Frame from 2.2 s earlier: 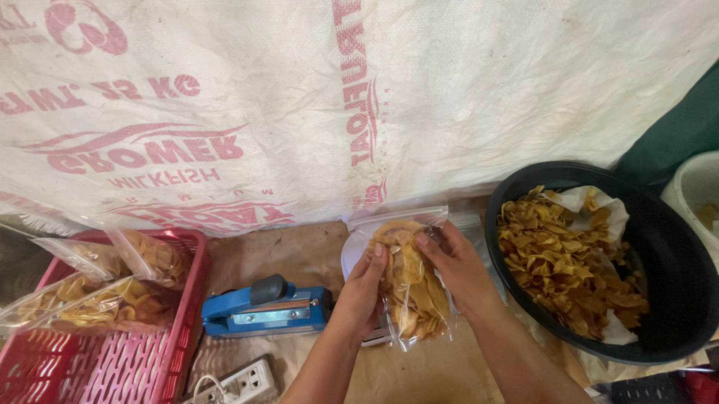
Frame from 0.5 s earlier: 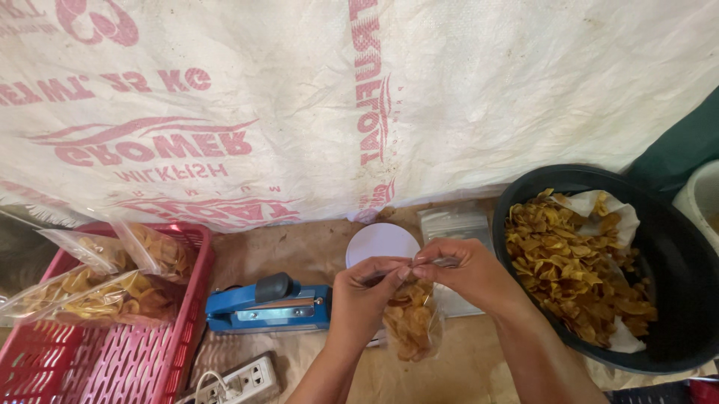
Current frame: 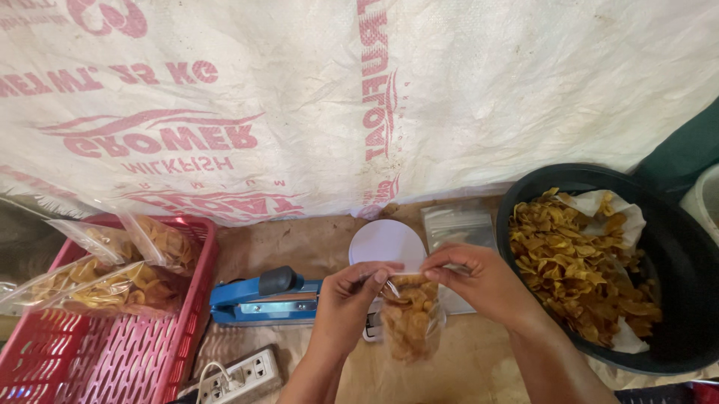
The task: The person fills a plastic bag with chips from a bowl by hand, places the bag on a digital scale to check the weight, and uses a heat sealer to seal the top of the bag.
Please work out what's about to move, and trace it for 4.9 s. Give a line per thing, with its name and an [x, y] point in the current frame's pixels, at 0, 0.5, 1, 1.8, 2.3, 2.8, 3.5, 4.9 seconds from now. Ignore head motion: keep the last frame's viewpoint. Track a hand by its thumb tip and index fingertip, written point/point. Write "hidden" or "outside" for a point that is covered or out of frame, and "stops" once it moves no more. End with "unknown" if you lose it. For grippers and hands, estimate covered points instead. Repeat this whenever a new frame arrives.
clear plastic bag of chips: [410, 314] [403, 331] [353, 370] [317, 369] [299, 364] stops
left hand: [384, 275]/[396, 270] [390, 306]/[392, 299] [289, 320]/[318, 322] [300, 346]/[314, 333] [284, 334]/[299, 332] stops
right hand: [430, 276]/[425, 271] [415, 298]/[412, 293] [360, 308]/[356, 315] [326, 280]/[311, 252] [310, 305]/[286, 290] [312, 303]/[292, 289] [313, 305]/[293, 291] [318, 302]/[298, 290]

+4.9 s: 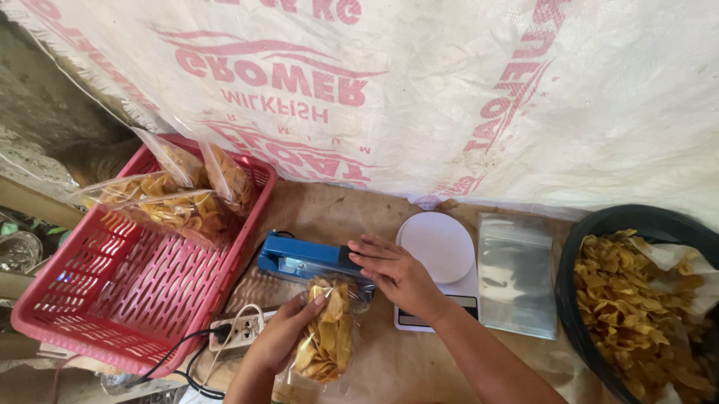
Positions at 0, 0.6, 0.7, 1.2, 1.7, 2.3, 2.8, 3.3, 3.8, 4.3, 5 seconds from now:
clear plastic bag of chips: [327, 329] [330, 327] [329, 328] [329, 326] [344, 342] [363, 339] [373, 323] [378, 323] [361, 327] [367, 362] [350, 319]
left hand: [319, 298]/[332, 297] [320, 304]/[330, 296] [319, 306]/[325, 299] [319, 306]/[322, 296] [338, 328]/[338, 309] [353, 333]/[357, 306] [363, 321]/[355, 298] [339, 323]/[344, 301] [359, 337]/[344, 304] [364, 354]/[393, 345] [345, 332]/[333, 302]
right hand: [365, 275]/[350, 257] [363, 273]/[351, 257] [364, 272]/[351, 256] [362, 272]/[349, 256] [356, 261]/[343, 238] [400, 277]/[393, 268] [378, 353]/[400, 288] [395, 350]/[396, 282] [387, 334]/[393, 294] [403, 320]/[372, 286] [384, 253]/[377, 222]

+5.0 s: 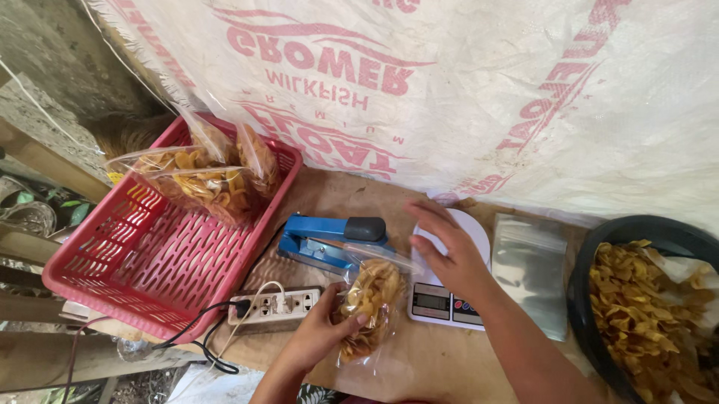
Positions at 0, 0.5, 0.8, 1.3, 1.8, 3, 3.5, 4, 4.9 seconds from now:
clear plastic bag of chips: [368, 305] [363, 312] [362, 313] [362, 313] [362, 312] [364, 313] [375, 321] [405, 321] [388, 328]
left hand: [364, 317]/[352, 287] [358, 322]/[350, 296] [357, 322]/[349, 297] [359, 321]/[351, 298] [359, 321]/[350, 295] [360, 324]/[346, 291] [373, 345]/[357, 296] [396, 367]/[387, 299] [376, 365]/[371, 310]
right hand: [413, 242]/[409, 210] [384, 256]/[369, 236] [385, 262]/[370, 240] [386, 263]/[371, 241] [388, 264]/[373, 243] [386, 263]/[374, 244] [382, 255]/[368, 237] [411, 276]/[407, 272] [400, 241]/[398, 248]

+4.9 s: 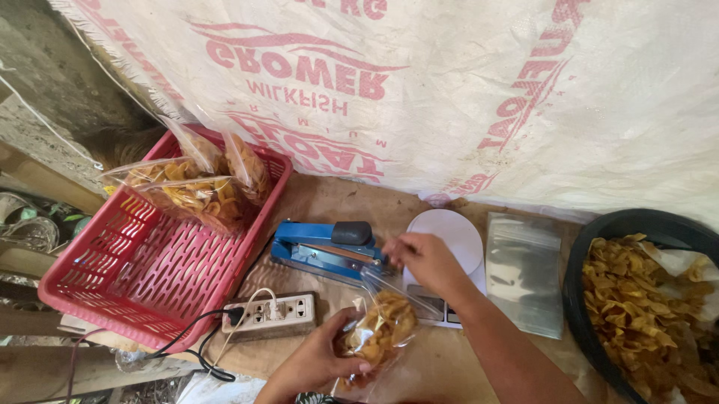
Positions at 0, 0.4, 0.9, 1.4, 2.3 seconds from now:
clear plastic bag of chips: [380, 332] [357, 316] stops
left hand: [367, 370]/[363, 315] [351, 335]/[342, 301] stops
right hand: [386, 244]/[385, 252] [361, 255]/[345, 235] [374, 265]/[359, 245] stops

